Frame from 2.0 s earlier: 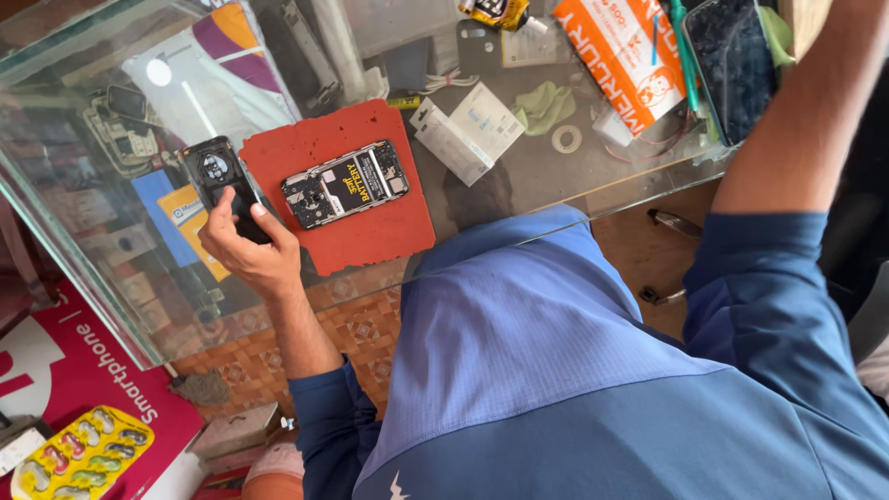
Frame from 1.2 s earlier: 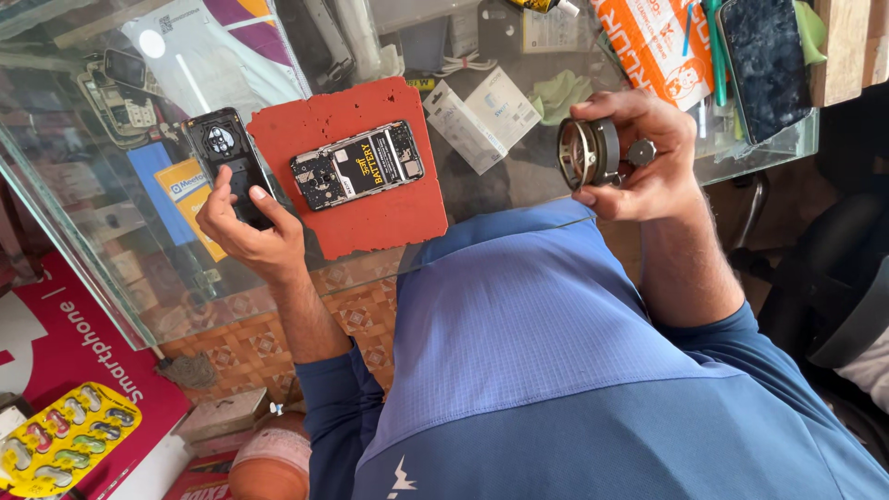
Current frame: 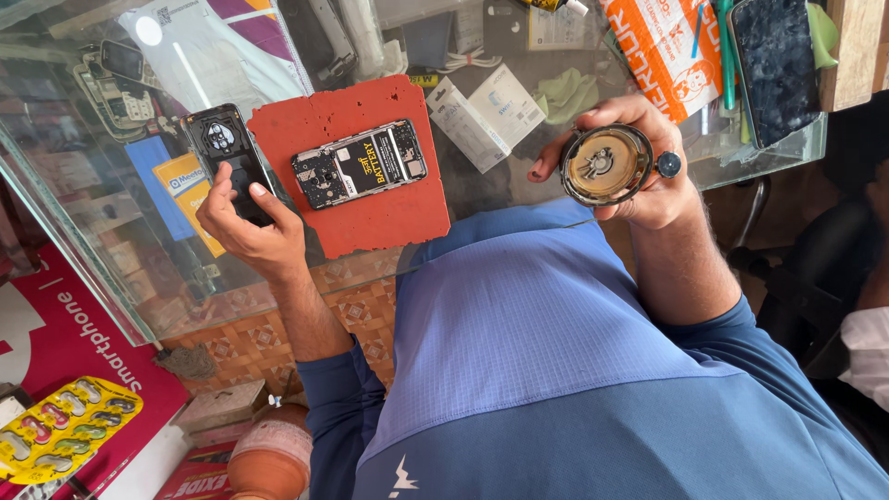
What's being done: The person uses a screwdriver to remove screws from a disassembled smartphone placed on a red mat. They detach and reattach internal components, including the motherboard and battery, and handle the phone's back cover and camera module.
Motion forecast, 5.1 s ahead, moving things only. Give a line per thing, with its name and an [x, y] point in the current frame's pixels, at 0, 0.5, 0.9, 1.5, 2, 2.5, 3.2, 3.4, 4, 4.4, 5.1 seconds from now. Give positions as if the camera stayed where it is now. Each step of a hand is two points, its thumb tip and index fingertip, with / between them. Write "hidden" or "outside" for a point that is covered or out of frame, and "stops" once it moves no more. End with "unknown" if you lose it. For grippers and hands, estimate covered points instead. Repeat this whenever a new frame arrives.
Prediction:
round metal speaker magnet: [606, 165] [600, 163] [556, 154] [515, 167] [516, 168] [525, 168] [526, 166] [533, 169] [536, 163] [538, 164] hidden
orange screwdriver: [663, 165] [662, 159] [605, 160] [608, 161] [606, 162] [608, 164] [634, 163] [621, 148] [616, 131] [619, 142] hidden
left hand: [251, 186]/[228, 176] [249, 186]/[227, 178] [377, 184]/[357, 152] [489, 173]/[500, 127] [488, 175]/[499, 130] [517, 208]/[498, 143] [493, 186]/[507, 129] [479, 161]/[522, 134] [484, 162]/[537, 172] [486, 166]/[530, 174] [417, 169]/[431, 144]
right hand: [606, 218]/[590, 121] [601, 217]/[594, 109] [545, 185]/[554, 108] [552, 191]/[543, 122] [548, 182]/[541, 142] [547, 201]/[548, 141] [577, 184]/[568, 130] [573, 179]/[561, 134] [566, 135]/[551, 131] [570, 144]/[556, 132] [784, 55]/[790, 29]

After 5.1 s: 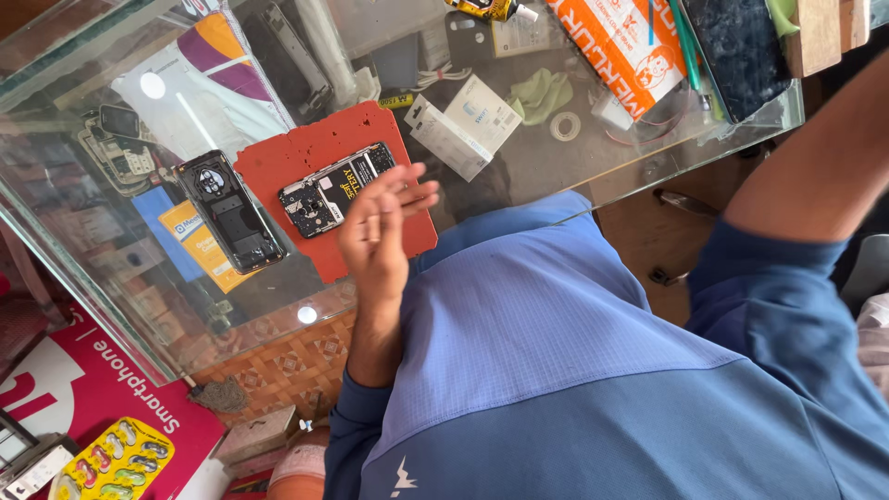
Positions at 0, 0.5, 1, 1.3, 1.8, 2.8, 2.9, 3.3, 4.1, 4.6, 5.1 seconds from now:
black phone back cover: [231, 211] [231, 211] [231, 211] [231, 211] [261, 226] [310, 301] [308, 299] [300, 294] [319, 304] stops
orange screwdriver: hidden hidden hidden [606, 78] [493, 105] [486, 130] stops
left hand: [387, 196]/[400, 170] [288, 264]/[292, 242] [264, 271]/[248, 269] [248, 255]/[219, 256] [256, 250]/[241, 244] [252, 291]/[266, 249] [269, 288]/[270, 249] [279, 287]/[267, 255] [254, 302]/[289, 263] [254, 291]/[292, 256] [281, 303]/[297, 262]
right hand: [738, 35]/[738, 8] outside unknown

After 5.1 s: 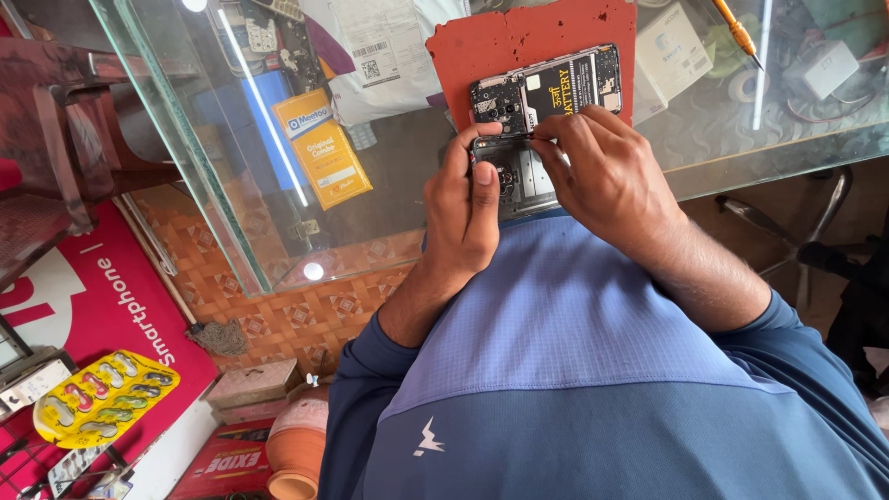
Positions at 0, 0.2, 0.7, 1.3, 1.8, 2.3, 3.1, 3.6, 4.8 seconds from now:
black phone back cover: [535, 174] [539, 173] [540, 181] [538, 192] [541, 187] [534, 177] stops
left hand: [487, 161]/[493, 127] [498, 163]/[502, 129] [480, 157]/[500, 138] [471, 159]/[499, 142] [466, 155]/[498, 137] [462, 151]/[489, 127] [507, 194]/[473, 119] [512, 222]/[485, 133] [508, 221]/[485, 134]
right hand: [538, 146]/[550, 135] [539, 145]/[551, 133] [537, 154]/[544, 140] [546, 159]/[547, 146] [552, 152]/[556, 137] [556, 144]/[565, 115] unknown

